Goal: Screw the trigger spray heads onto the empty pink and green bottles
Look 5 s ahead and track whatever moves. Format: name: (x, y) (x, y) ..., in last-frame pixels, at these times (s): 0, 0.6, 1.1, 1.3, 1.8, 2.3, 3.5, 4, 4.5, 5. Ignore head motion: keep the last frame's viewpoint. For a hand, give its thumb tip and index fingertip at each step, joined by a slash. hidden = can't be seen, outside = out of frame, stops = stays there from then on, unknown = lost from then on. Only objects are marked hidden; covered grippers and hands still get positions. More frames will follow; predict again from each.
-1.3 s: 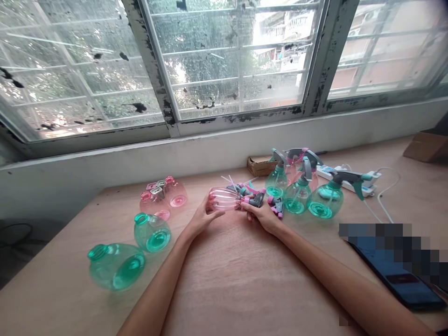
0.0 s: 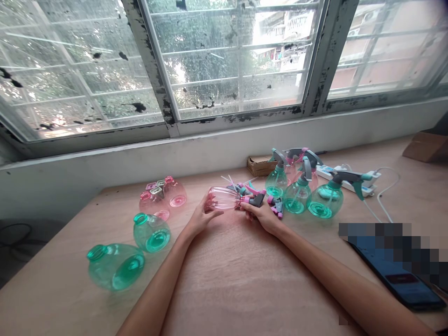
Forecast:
left hand: (223, 210)/(217, 190) (223, 209)/(219, 195) (224, 209)/(220, 195) (224, 211)/(215, 189) (225, 212)/(218, 191) (223, 209)/(216, 191) (219, 206)/(217, 196) (219, 206)/(217, 197) (220, 206)/(216, 194) (216, 203)/(214, 194)

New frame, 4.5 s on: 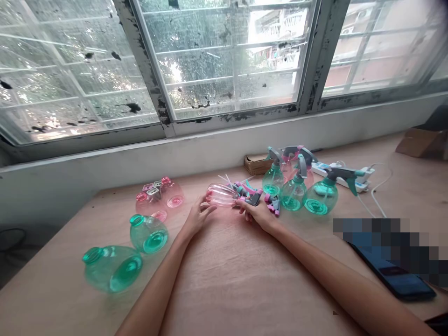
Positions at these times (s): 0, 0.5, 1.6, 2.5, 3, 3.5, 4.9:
pink translucent bottle: (221, 195) (221, 195) (214, 200) (235, 177) (252, 176) hidden (256, 173)
pink and gray trigger spray head: (253, 200) (250, 203) (240, 205) (244, 158) (240, 157) hidden (256, 151)
green translucent bottle: (148, 234) (148, 234) (148, 234) (148, 234) (148, 234) (148, 234) (175, 230)
left hand: (217, 206)/(213, 194) (213, 202)/(211, 193) (207, 200)/(208, 189) (208, 198)/(201, 189) (211, 202)/(204, 191) (212, 203)/(204, 191) (169, 217)/(171, 211)
right hand: (238, 201)/(240, 207) (235, 206)/(237, 209) (231, 207)/(236, 219) (241, 167)/(245, 167) (243, 162)/(247, 160) unknown

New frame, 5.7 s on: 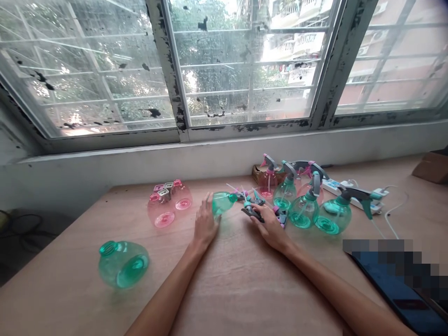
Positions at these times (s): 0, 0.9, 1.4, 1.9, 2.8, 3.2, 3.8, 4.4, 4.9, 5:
green translucent bottle: (222, 203) (215, 201) (229, 207) (218, 202) (237, 208) (234, 211) (235, 212) stops
teal and gray trigger spray head: (254, 214) (275, 213) (269, 214) (280, 212) (265, 217) (266, 220) stops
left hand: (219, 214)/(215, 194) (206, 215)/(210, 193) (218, 218)/(226, 197) (213, 215)/(214, 192) (235, 218)/(231, 203) (234, 217)/(226, 200) (238, 221)/(234, 204) (238, 225)/(233, 204) stops
right hand: (253, 218)/(249, 206) (280, 206)/(275, 207) (268, 209)/(266, 208) (274, 207)/(275, 208) (257, 217)/(259, 211) (254, 220)/(257, 218) stops

